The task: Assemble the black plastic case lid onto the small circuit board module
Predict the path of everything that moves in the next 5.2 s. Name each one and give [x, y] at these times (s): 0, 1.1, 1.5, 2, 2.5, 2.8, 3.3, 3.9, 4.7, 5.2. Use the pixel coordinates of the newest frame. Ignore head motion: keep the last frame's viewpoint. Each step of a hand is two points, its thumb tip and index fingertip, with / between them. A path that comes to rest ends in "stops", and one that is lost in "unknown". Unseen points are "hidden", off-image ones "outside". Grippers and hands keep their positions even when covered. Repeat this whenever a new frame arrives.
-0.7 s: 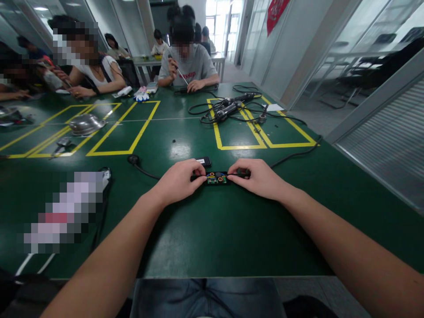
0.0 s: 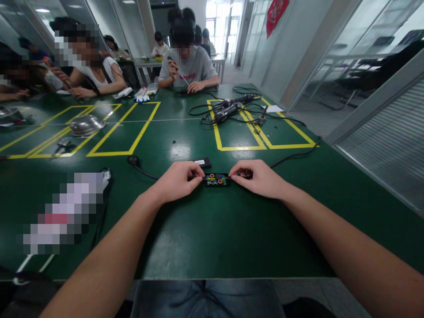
black plastic case lid with white label: [201, 163] [204, 163] [218, 174] stops
left hand: [199, 178]/[203, 180] [198, 167]/[202, 159] [209, 182]/[217, 175] [211, 182]/[218, 174] [210, 183]/[216, 170] stops
right hand: [230, 177]/[228, 180] [234, 178]/[227, 171] [238, 181]/[225, 171] [233, 180]/[225, 174] [227, 183]/[224, 174] stops

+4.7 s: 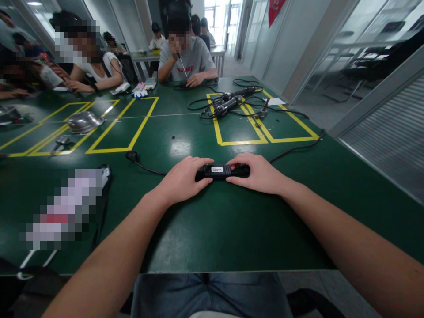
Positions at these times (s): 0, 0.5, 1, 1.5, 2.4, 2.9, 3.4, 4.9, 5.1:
black plastic case lid with white label: [218, 170] [218, 170] [212, 161] [197, 156] [203, 158] [203, 158] [203, 158] [220, 171] [220, 171]
left hand: [210, 179]/[214, 164] [210, 178]/[214, 165] [204, 168]/[208, 155] [193, 161]/[194, 150] [205, 175]/[204, 176] [198, 174]/[199, 177] [200, 175]/[200, 177] [211, 177]/[218, 168] [211, 177]/[218, 168]
right hand: [225, 180]/[223, 170] [225, 178]/[223, 170] [224, 179]/[222, 168] [227, 174]/[227, 173] [226, 175]/[228, 174] [233, 173]/[231, 175] [231, 174]/[231, 176] [231, 178]/[224, 169] [227, 178]/[223, 170]

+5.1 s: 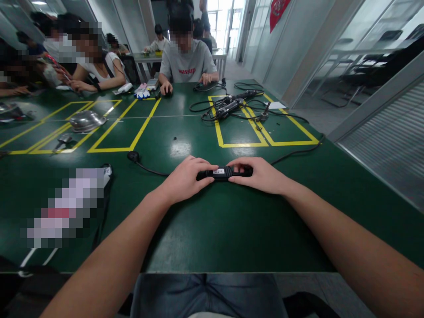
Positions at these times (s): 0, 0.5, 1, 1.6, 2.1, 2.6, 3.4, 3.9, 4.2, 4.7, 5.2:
black plastic case lid with white label: [221, 172] [220, 173] [220, 171] [220, 172] [220, 170] [211, 159] [211, 162] [221, 172] stops
left hand: [212, 178]/[219, 170] [211, 178]/[218, 168] [213, 176]/[219, 170] [212, 178]/[219, 170] [213, 175]/[219, 169] [206, 164]/[211, 156] [205, 168]/[212, 159] [213, 177]/[222, 170] [214, 178]/[222, 170] [213, 177]/[221, 170] [214, 175]/[221, 167]

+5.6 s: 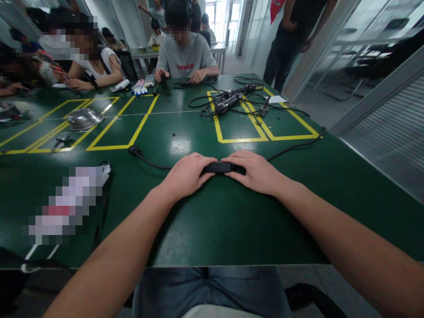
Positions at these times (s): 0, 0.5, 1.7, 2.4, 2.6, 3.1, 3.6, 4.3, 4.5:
black plastic case lid with white label: [219, 164] [220, 165] [220, 165] [220, 168] [220, 168] [219, 169] [216, 159] [203, 157] [203, 157]
left hand: [212, 173]/[217, 163] [213, 173]/[217, 166] [210, 174]/[219, 165] [214, 176]/[219, 165] [213, 175]/[219, 165] [214, 174]/[218, 165] [209, 163]/[211, 157] [203, 173]/[202, 174] [203, 173]/[203, 174]
right hand: [224, 173]/[217, 165] [224, 174]/[217, 168] [223, 176]/[219, 165] [223, 177]/[219, 167] [223, 177]/[220, 168] [225, 172]/[220, 167] [227, 177]/[221, 159] [229, 172]/[230, 173] [229, 172]/[230, 173]

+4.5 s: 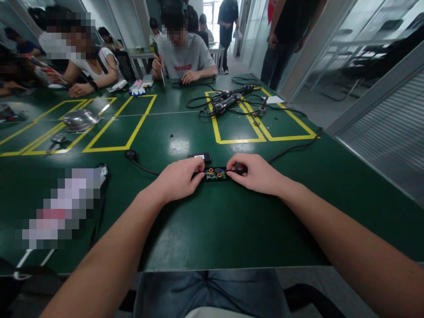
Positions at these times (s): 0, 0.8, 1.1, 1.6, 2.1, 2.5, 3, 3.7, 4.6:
left hand: [201, 174]/[201, 175] [197, 172]/[199, 174] [197, 173]/[199, 175] [195, 164]/[198, 162] [193, 163]/[196, 157] stops

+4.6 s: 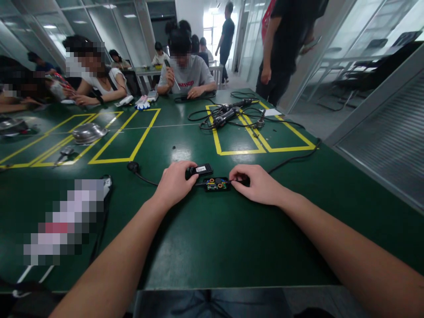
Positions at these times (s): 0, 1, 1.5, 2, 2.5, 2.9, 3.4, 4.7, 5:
black plastic case lid with white label: [201, 170] [201, 169] [201, 169] [201, 169] [202, 169] [201, 170] [204, 169] [218, 181] [218, 181]
left hand: [194, 174]/[197, 167] [195, 174]/[198, 167] [195, 175]/[197, 167] [195, 175]/[198, 167] [195, 175]/[198, 167] [195, 175]/[197, 168] [197, 173]/[198, 160] [209, 188]/[213, 179] [208, 189]/[214, 180]
right hand: [233, 183]/[230, 184] [233, 182]/[231, 185] [233, 183]/[231, 184] [233, 182]/[231, 184] [233, 183]/[231, 184] [233, 183]/[230, 184] [232, 184]/[230, 180] [225, 187]/[221, 180] [225, 188]/[222, 180]

